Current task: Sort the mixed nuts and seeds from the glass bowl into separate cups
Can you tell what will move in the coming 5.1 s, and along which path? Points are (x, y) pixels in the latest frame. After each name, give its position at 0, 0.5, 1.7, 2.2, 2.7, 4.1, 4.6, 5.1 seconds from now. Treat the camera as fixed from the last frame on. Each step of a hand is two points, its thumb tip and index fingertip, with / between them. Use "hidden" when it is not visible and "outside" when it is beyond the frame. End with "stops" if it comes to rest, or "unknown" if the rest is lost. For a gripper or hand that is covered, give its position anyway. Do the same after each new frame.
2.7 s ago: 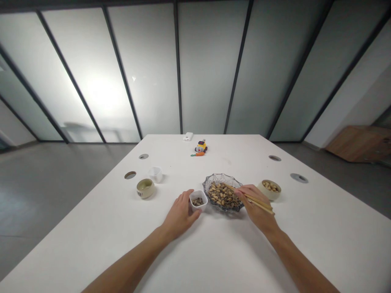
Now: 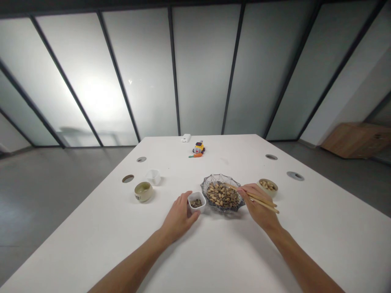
pair of wooden chopsticks: (254, 198) (254, 198) (253, 199) (255, 197) (252, 206) (237, 198) (241, 197) (251, 199)
right hand: (240, 189)/(237, 193) (241, 188)/(237, 192) (239, 191)/(236, 195) (241, 189)/(238, 192) (235, 196)/(230, 199) (227, 193)/(223, 193) (229, 189)/(226, 192) (235, 191)/(229, 194)

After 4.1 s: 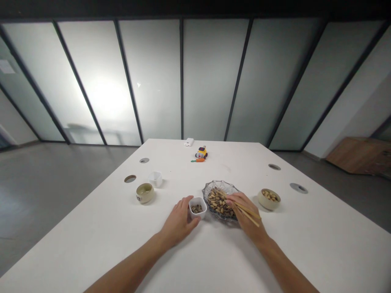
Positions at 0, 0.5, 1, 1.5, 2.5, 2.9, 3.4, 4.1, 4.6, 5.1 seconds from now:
pair of wooden chopsticks: (238, 207) (242, 205) (252, 208) (240, 204) (245, 205) (243, 205) (243, 205) (245, 208) (241, 207) (237, 208)
right hand: (229, 201)/(224, 200) (231, 197)/(227, 199) (237, 199)/(231, 202) (228, 197)/(225, 199) (231, 195)/(228, 198) (231, 197)/(227, 200) (230, 197)/(227, 200) (232, 200)/(229, 203) (227, 201)/(224, 202) (227, 203)/(222, 202)

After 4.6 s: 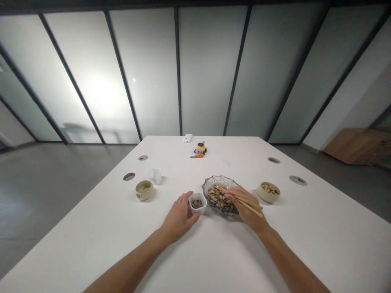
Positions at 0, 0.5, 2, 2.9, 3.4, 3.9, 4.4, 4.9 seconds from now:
pair of wooden chopsticks: (241, 201) (237, 202) (248, 200) (252, 200) (249, 201) (247, 201) (257, 199) (252, 200)
right hand: (227, 195)/(224, 196) (226, 197)/(222, 197) (235, 193)/(231, 198) (239, 191)/(234, 196) (235, 193)/(231, 196) (234, 193)/(231, 197) (244, 189)/(237, 193) (240, 192)/(235, 195)

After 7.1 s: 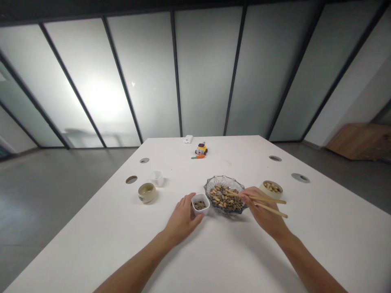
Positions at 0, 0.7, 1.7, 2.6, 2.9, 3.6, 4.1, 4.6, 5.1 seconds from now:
pair of wooden chopsticks: (255, 201) (251, 202) (251, 206) (252, 201) (245, 202) (241, 204) (242, 203) (252, 198) (241, 203)
right hand: (241, 194)/(238, 199) (237, 196)/(235, 199) (236, 197)/(231, 203) (246, 192)/(243, 202) (237, 197)/(237, 204) (232, 202)/(232, 207) (235, 199)/(232, 204) (250, 190)/(245, 197) (233, 199)/(231, 205)

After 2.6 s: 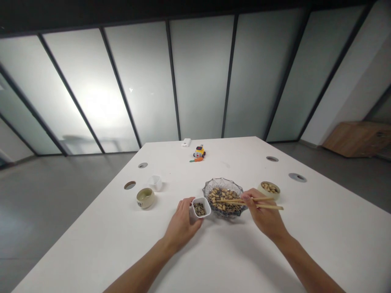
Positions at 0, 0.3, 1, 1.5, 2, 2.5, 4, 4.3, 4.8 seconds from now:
pair of wooden chopsticks: (249, 203) (243, 204) (239, 206) (240, 205) (249, 200) (240, 205) (239, 206) (240, 205) (237, 204)
right hand: (243, 194)/(241, 204) (235, 200)/(236, 206) (231, 204)/(230, 209) (233, 201)/(231, 206) (247, 192)/(242, 199) (231, 201)/(229, 207) stops

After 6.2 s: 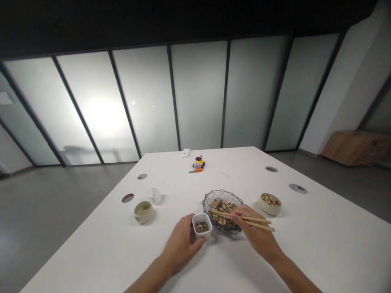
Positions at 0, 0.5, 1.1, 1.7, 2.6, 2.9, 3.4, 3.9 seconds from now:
pair of wooden chopsticks: (241, 218) (251, 212) (242, 216) (250, 211) (243, 218) (245, 217) (252, 215) (245, 217)
right hand: (232, 213)/(230, 220) (244, 204)/(239, 211) (235, 209)/(232, 217) (245, 203)/(240, 210) (234, 212)/(233, 221) (236, 211)/(234, 219) (243, 207)/(239, 215) (236, 211)/(234, 218)

